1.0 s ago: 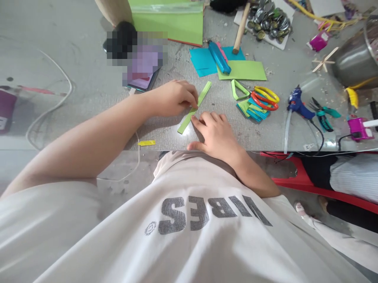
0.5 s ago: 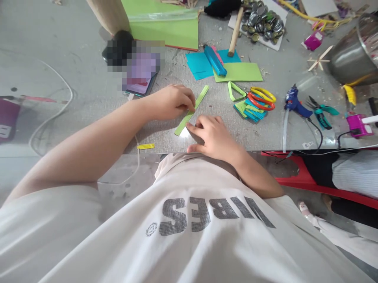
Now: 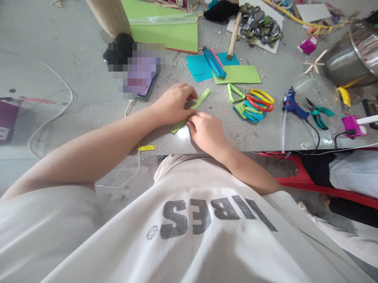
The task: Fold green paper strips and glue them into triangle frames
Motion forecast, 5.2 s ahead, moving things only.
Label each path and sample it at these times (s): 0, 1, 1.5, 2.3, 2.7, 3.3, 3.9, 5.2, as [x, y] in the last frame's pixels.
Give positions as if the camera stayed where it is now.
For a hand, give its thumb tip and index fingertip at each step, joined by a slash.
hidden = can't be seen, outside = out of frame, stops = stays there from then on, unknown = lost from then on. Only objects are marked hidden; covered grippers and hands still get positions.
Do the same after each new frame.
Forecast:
green paper strip: [191, 111] [193, 111] [194, 101] [196, 72] [197, 93] [203, 89] [199, 105] [195, 114]
left hand: [192, 111]/[198, 104] [189, 109]/[184, 107] unknown
right hand: [190, 122]/[188, 127] [232, 118]/[229, 123] [184, 148]/[182, 122] [229, 131]/[231, 142] [199, 76]/[209, 78] [228, 83]/[220, 87] [211, 104]/[202, 106] [201, 119]/[199, 118]

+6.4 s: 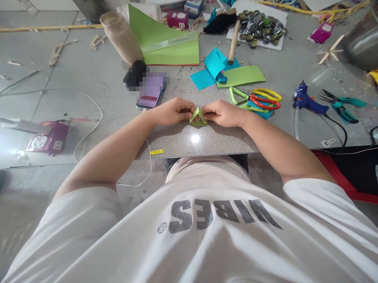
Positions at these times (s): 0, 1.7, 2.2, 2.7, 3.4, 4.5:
green paper strip: [198, 119] [193, 123] [193, 118] [189, 118] [191, 122] [193, 124]
blue hot glue gun: [305, 100] [303, 100] [281, 90] [229, 69] [223, 88] [222, 91]
left hand: [194, 121]/[192, 121] [194, 95]/[182, 96] [194, 92]/[183, 95] [193, 85]/[180, 94] [195, 87]/[183, 99] [197, 89]/[185, 100]
right hand: [200, 120]/[195, 123] [309, 110]/[305, 94] unknown

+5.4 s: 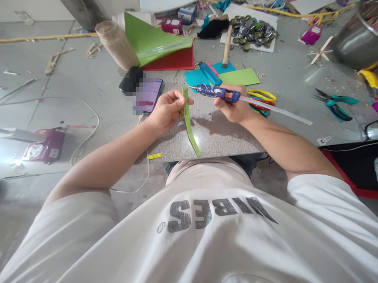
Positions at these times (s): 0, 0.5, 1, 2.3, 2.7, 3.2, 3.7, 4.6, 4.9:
green paper strip: [188, 124] [188, 121] [190, 120] [195, 117] [195, 116] [199, 126] [198, 124] stops
blue hot glue gun: [217, 93] [321, 55] [294, 87] stops
left hand: [189, 94]/[178, 102] [189, 89]/[176, 100] [189, 89]/[174, 99] [192, 97]/[179, 103] [201, 113]/[183, 107] [193, 128]/[188, 119] [188, 123]/[189, 118] [189, 122]/[190, 118] [190, 122]/[191, 120]
right hand: [212, 99]/[221, 104] [290, 74]/[304, 66] [304, 95]/[299, 87] [200, 118]/[200, 117] [200, 120]/[203, 121] [202, 139]/[204, 134] [200, 137]/[203, 133] [198, 136]/[202, 131] [195, 132]/[201, 130]

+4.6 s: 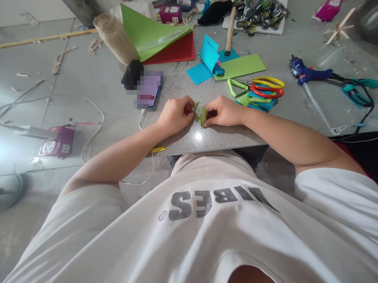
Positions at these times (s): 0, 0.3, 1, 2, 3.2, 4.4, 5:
green paper strip: [200, 115] [199, 114] [200, 114] [201, 111] [206, 120] [209, 99] [208, 111]
left hand: [190, 116]/[192, 111] [192, 115]/[193, 113] [191, 116]/[196, 113] [200, 112]/[199, 110] [206, 116]/[200, 119] [196, 107]/[197, 107] [190, 103]/[189, 102]
right hand: [199, 129]/[204, 124] [197, 125]/[203, 122] [196, 126]/[205, 118] [202, 109]/[208, 114] [200, 120]/[207, 122] [193, 108]/[204, 107] [200, 89]/[215, 95]

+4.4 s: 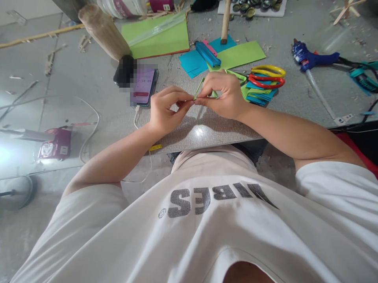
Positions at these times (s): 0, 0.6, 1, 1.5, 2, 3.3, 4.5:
green paper strip: [204, 93] [204, 106] [203, 104] [199, 102] [198, 104] [198, 109] [198, 102]
left hand: [191, 102]/[193, 102] [185, 98]/[184, 98] [192, 115]/[189, 111] [183, 98]/[187, 97] [183, 97]/[185, 99] [184, 97]/[186, 103] [189, 93]/[185, 96]
right hand: [187, 104]/[200, 102] [194, 82]/[210, 88] [193, 104]/[198, 101] [193, 95]/[195, 98] [191, 100]/[194, 101] [191, 104]/[196, 105] [189, 102]/[197, 103]

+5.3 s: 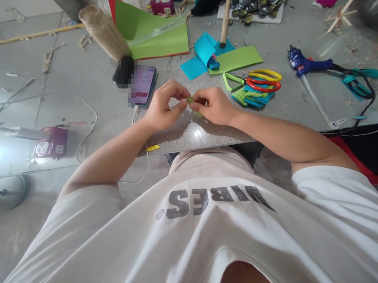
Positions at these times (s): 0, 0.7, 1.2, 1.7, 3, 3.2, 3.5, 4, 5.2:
left hand: [188, 103]/[187, 100] [194, 101]/[192, 95] [192, 99]/[194, 95] [194, 98]/[196, 96] [193, 102]/[198, 98] [193, 105]/[198, 93] [193, 100]/[196, 95] [194, 103]/[200, 97] [192, 104]/[197, 100]
right hand: [182, 106]/[193, 109] [191, 90]/[199, 103] [190, 87]/[198, 102] [190, 90]/[200, 104] [189, 93]/[199, 106] [191, 89]/[199, 102] [190, 86]/[201, 100] [188, 87]/[200, 102] [188, 93]/[201, 104]

